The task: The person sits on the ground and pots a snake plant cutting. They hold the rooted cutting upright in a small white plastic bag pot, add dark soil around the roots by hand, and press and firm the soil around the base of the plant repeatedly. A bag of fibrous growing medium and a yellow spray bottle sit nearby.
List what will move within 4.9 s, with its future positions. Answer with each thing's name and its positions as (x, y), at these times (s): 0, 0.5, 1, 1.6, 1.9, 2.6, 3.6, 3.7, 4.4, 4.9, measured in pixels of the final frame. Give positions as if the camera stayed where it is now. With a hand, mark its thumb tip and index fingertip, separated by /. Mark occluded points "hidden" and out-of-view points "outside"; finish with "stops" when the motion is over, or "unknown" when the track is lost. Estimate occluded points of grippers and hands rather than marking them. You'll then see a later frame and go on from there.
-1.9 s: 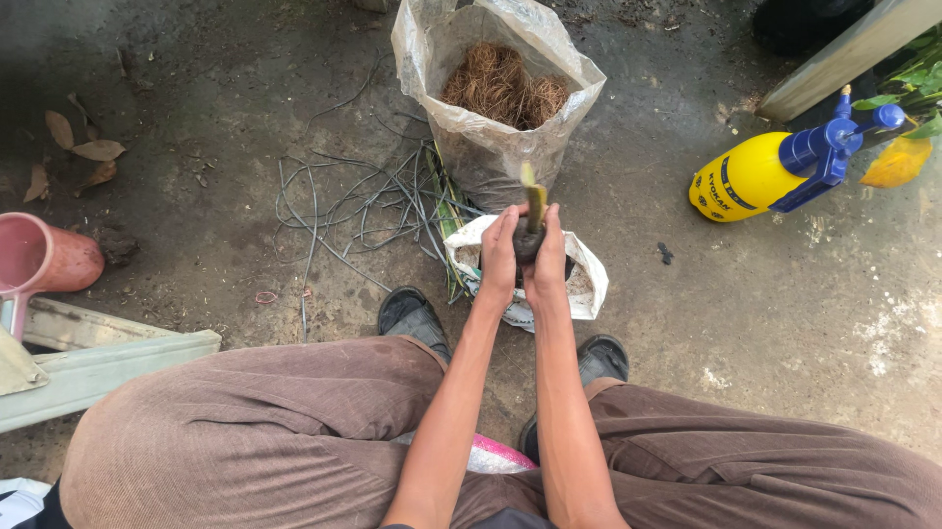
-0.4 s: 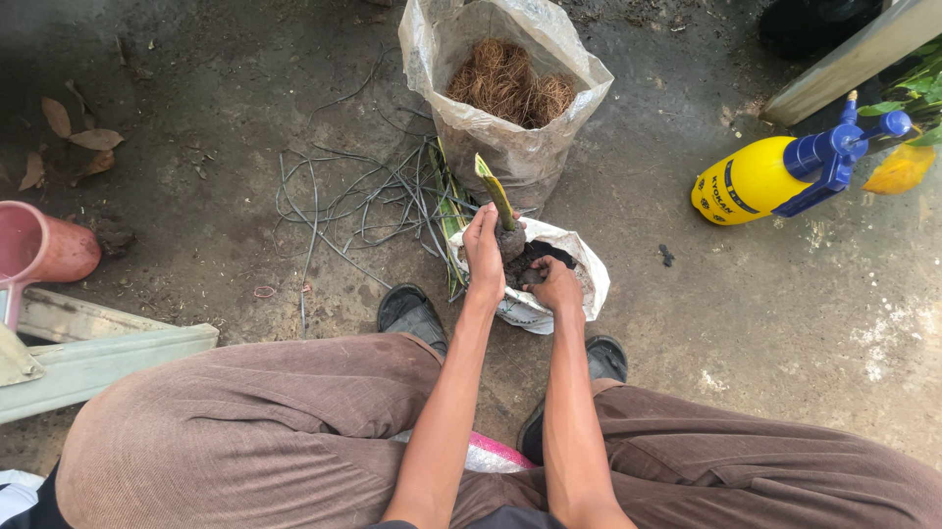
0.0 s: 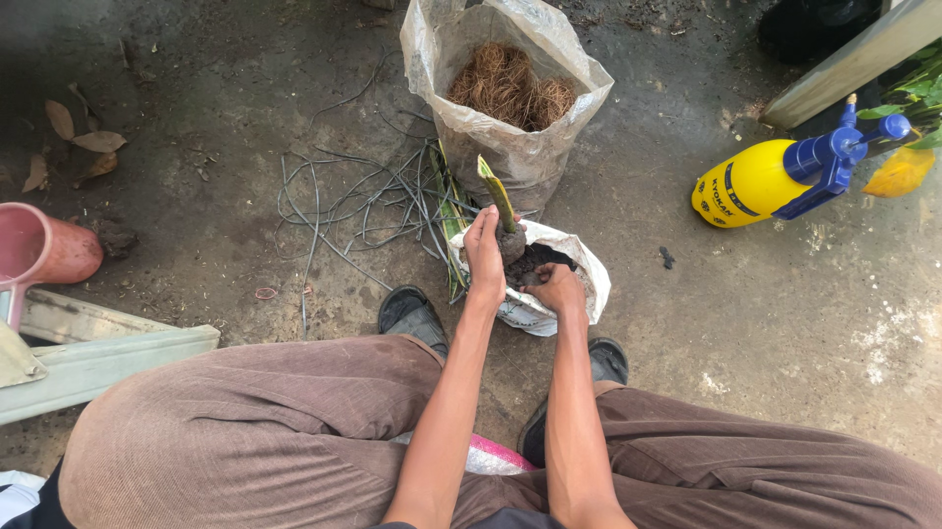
right hand: (515, 291)/(536, 270) (517, 287)/(536, 274) (515, 281)/(531, 266) (511, 273)/(529, 262) (511, 272)/(526, 262) (508, 269)/(523, 257) (523, 236)/(527, 236) (524, 231)/(522, 231) (537, 233)/(536, 234) (540, 239)/(548, 230)

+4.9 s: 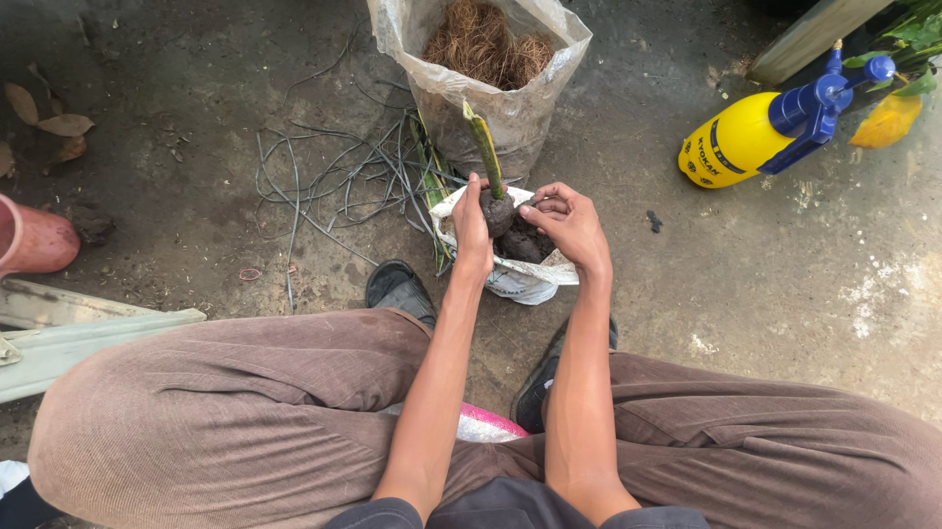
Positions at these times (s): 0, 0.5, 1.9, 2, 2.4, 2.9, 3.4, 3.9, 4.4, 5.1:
snake plant cutting with soil ball: (497, 195) (503, 192) (496, 187) (492, 186) (492, 185) (488, 182) stops
left hand: (472, 179)/(498, 187) (475, 178)/(501, 183) (471, 179)/(491, 178) (469, 179)/(489, 178) (468, 179)/(491, 178) (485, 178)/(495, 180) (486, 178)/(495, 185) (518, 191)/(505, 177) (503, 183)/(502, 179) (499, 180)/(500, 178)
right hand: (525, 209)/(532, 199) (513, 215)/(533, 206) (520, 219)/(532, 201) (523, 220)/(528, 200) (517, 220)/(525, 204) (512, 217)/(520, 198) (501, 222)/(513, 184) (511, 215)/(521, 180) (506, 219)/(520, 180) (501, 218)/(518, 179)

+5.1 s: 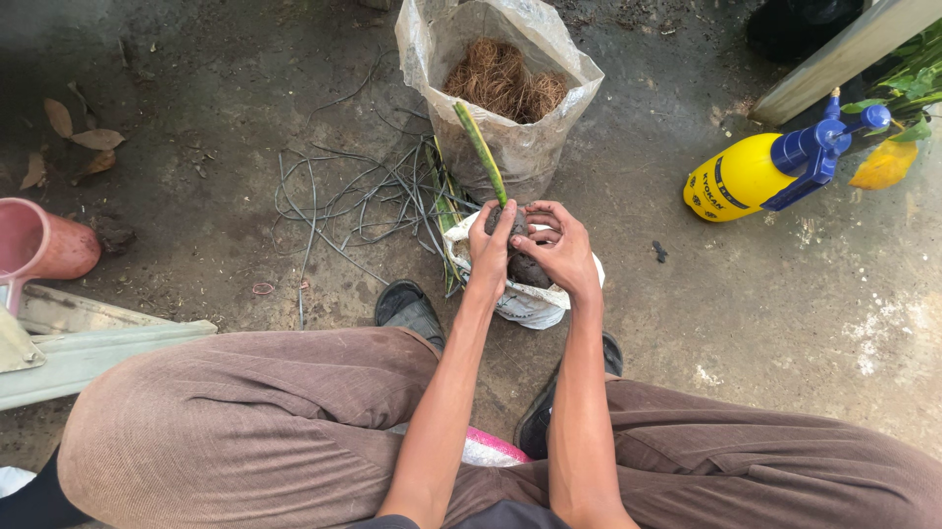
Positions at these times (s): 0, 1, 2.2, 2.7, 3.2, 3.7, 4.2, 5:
snake plant cutting with soil ball: (502, 201) (509, 205) (517, 216) (506, 215) (517, 218) (510, 211) (512, 215) (541, 224)
left hand: (511, 206)/(512, 204) (519, 212)/(517, 207) (497, 202)/(523, 214) (485, 199)/(513, 210) (498, 199)/(525, 213) (503, 203)/(518, 207) (526, 210)/(531, 210) (529, 213)/(543, 210)
right hand: (512, 242)/(529, 206) (519, 246)/(537, 207) (513, 241)/(521, 209) (505, 252)/(510, 207) (516, 256)/(521, 211) (510, 241)/(519, 198) (548, 220)/(518, 201) (574, 213)/(540, 200)

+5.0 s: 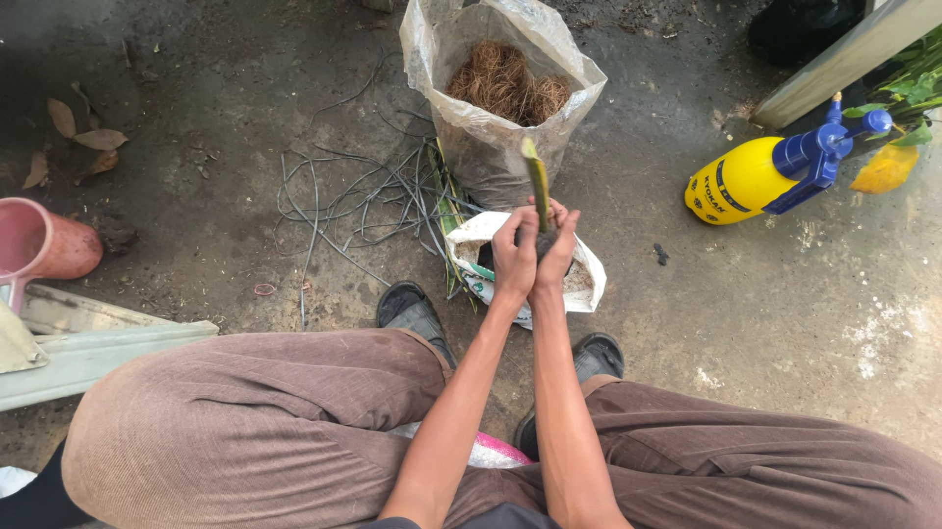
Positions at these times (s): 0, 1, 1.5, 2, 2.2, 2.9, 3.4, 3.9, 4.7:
snake plant cutting with soil ball: (543, 225) (542, 248) (534, 237) (537, 218) (537, 229) (547, 222) (545, 242) (544, 228) (543, 231)
left hand: (531, 214)/(545, 211) (539, 228)/(546, 225) (520, 214)/(538, 215) (537, 199)/(549, 203) (537, 210)/(541, 220) (538, 207)/(548, 210) (542, 223)/(548, 233) (534, 210)/(545, 218) (532, 208)/(551, 213)
right hand: (576, 214)/(541, 201) (557, 215)/(539, 220) (555, 205)/(533, 209) (560, 194)/(544, 186) (556, 208)/(538, 198) (558, 190)/(544, 180) (560, 213)/(542, 204) (553, 208)/(542, 197) (566, 205)/(555, 189)

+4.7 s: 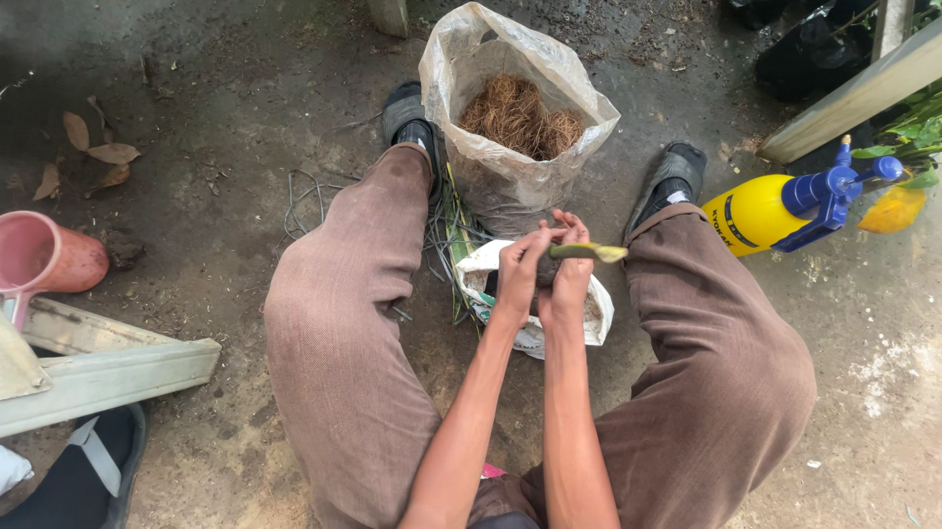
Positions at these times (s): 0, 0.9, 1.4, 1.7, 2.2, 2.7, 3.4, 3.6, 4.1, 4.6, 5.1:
snake plant cutting with soil ball: (553, 257) (549, 265) (534, 262) (553, 263) (549, 262) (508, 255) (519, 256) (519, 255) (534, 259) stops
left hand: (543, 234)/(562, 239) (544, 240)/(557, 249) (528, 240)/(542, 250) (545, 246)/(556, 260) (530, 242)/(554, 258) (491, 234)/(517, 250) (505, 233)/(527, 253) (507, 234)/(529, 252) (524, 239)/(543, 260) (520, 239)/(537, 245) (519, 238)/(538, 256)
right hand: (578, 231)/(567, 215) (573, 236)/(559, 222) (559, 237)/(540, 224) (585, 238)/(563, 219) (592, 241)/(561, 221) (563, 249)/(546, 257) (521, 310)/(528, 291) (520, 306)/(527, 294) (518, 300)/(532, 295) stops

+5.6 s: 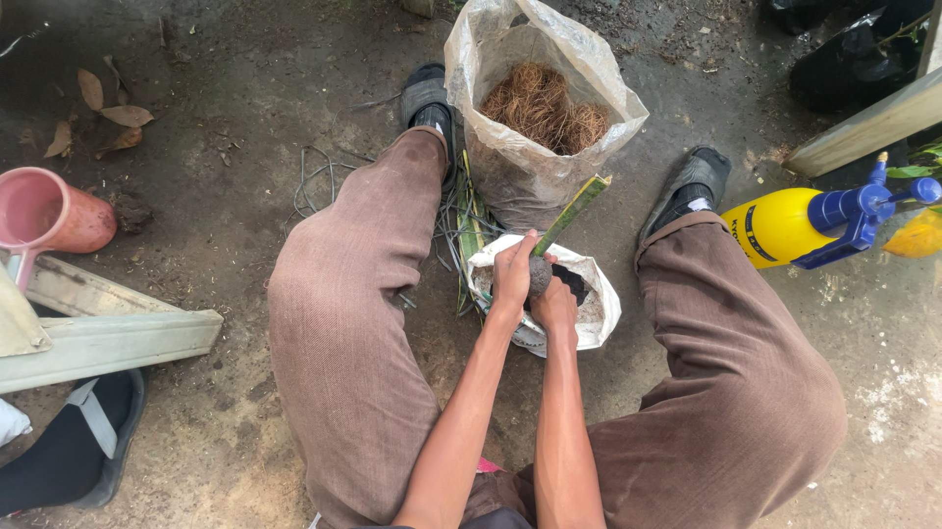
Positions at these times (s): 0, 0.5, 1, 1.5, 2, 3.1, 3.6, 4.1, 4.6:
snake plant cutting with soil ball: (540, 253) (538, 254) (535, 254) (527, 251) (523, 246) (525, 251) (524, 252) (518, 252) (525, 250)
left hand: (532, 232)/(551, 252) (531, 233)/(548, 242) (528, 231)/(547, 245) (519, 232)/(532, 249) (514, 223)/(530, 243) (518, 230)/(539, 243) (519, 232)/(520, 247) (513, 229)/(518, 246) (522, 226)/(536, 249)
right hand: (533, 292)/(540, 288) (540, 284)/(545, 272) (540, 267)/(545, 253) (537, 258)/(543, 258) (538, 264)/(537, 267) (542, 270)/(537, 266) (545, 270)/(565, 242) (537, 271)/(539, 260) (534, 272)/(532, 261)

